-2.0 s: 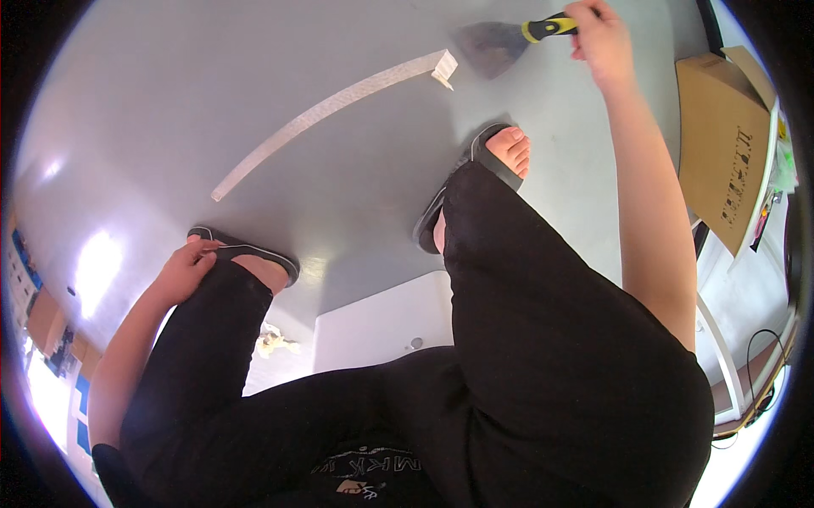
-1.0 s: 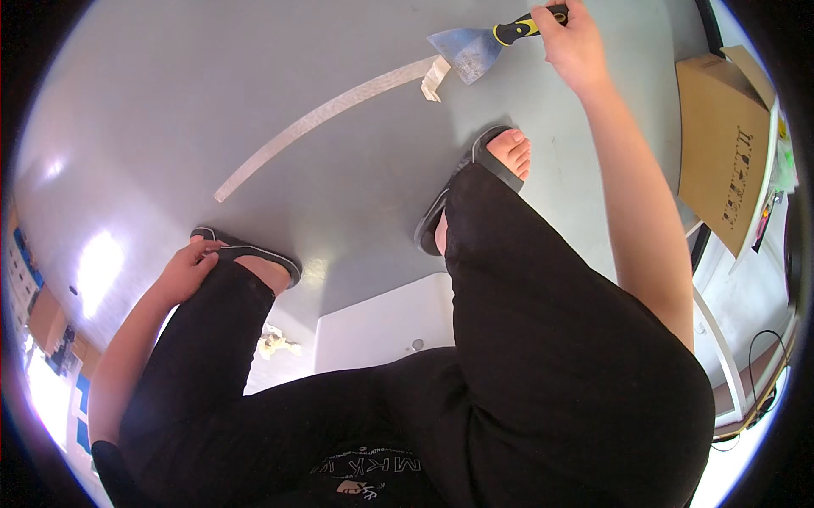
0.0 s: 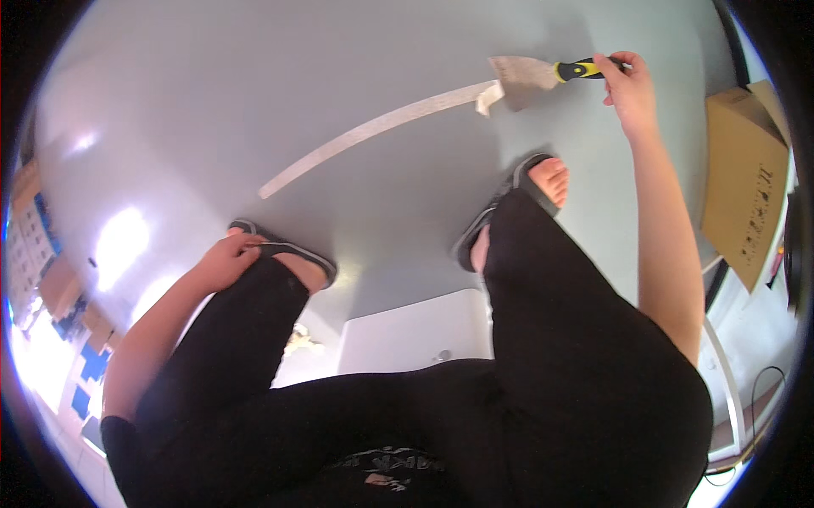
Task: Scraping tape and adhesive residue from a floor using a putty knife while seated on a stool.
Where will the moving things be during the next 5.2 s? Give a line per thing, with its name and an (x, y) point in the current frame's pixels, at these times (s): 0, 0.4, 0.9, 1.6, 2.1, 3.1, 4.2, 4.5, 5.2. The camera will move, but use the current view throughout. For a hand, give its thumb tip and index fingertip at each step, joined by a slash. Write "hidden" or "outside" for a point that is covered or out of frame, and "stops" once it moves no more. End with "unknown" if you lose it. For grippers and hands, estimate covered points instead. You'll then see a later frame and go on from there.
putty knife with black and yellow handle: (553, 74) (547, 64) (568, 67) (577, 77) (548, 71) (542, 63) (549, 68) (574, 57) (541, 68)
right hand: (597, 55)/(607, 59) (589, 42)/(589, 45) (603, 49)/(610, 46) (610, 60)/(615, 64) (590, 51)/(595, 54) (594, 44)/(586, 44) (555, 61)/(547, 55) (577, 48)/(572, 43) (576, 45)/(587, 35)

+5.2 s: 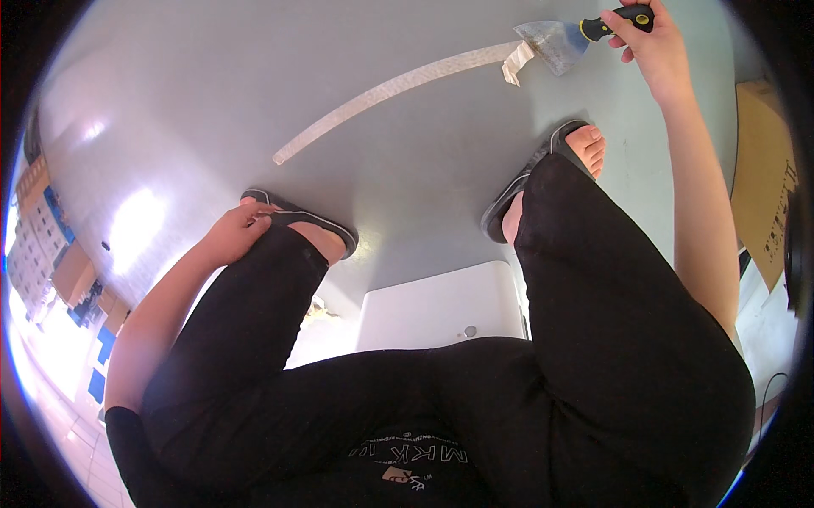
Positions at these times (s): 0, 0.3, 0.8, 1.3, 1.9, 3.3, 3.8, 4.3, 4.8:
putty knife with black and yellow handle: (579, 33) (596, 32) (567, 33) (579, 44) (588, 50) (583, 41) (573, 40) (619, 41) (582, 52)
left hand: (266, 220)/(274, 210) (265, 220)/(272, 210) (266, 222)/(272, 215) (264, 214)/(267, 206) (262, 234)/(263, 220) (246, 218)/(250, 210) stops
right hand: (614, 12)/(625, 4) (633, 10)/(644, 7) (600, 14)/(615, 17) (601, 47)/(620, 40) (608, 56)/(632, 61) (605, 46)/(627, 47) (589, 52)/(616, 48) (622, 46)/(646, 50) (597, 61)/(622, 54)

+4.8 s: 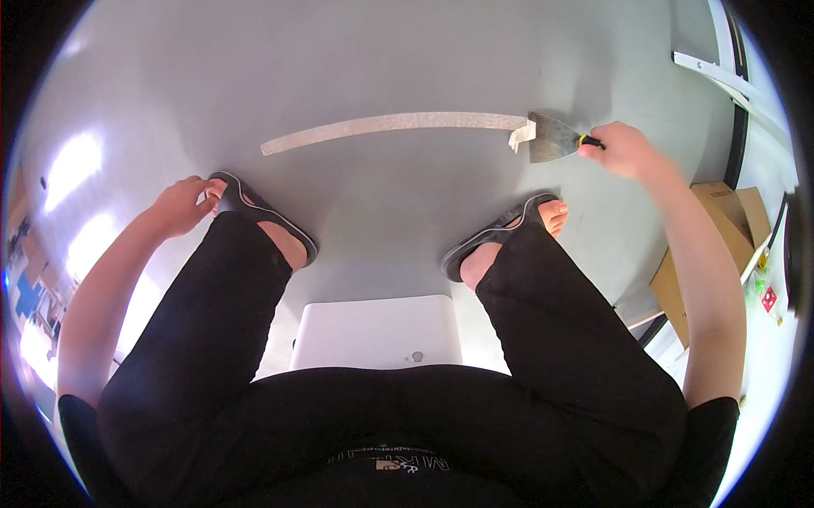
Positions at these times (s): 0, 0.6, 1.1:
putty knife with black and yellow handle: (574, 140) (590, 152) (584, 150)
right hand: (585, 152)/(605, 150) (591, 160)/(606, 168) (590, 160)/(611, 169)

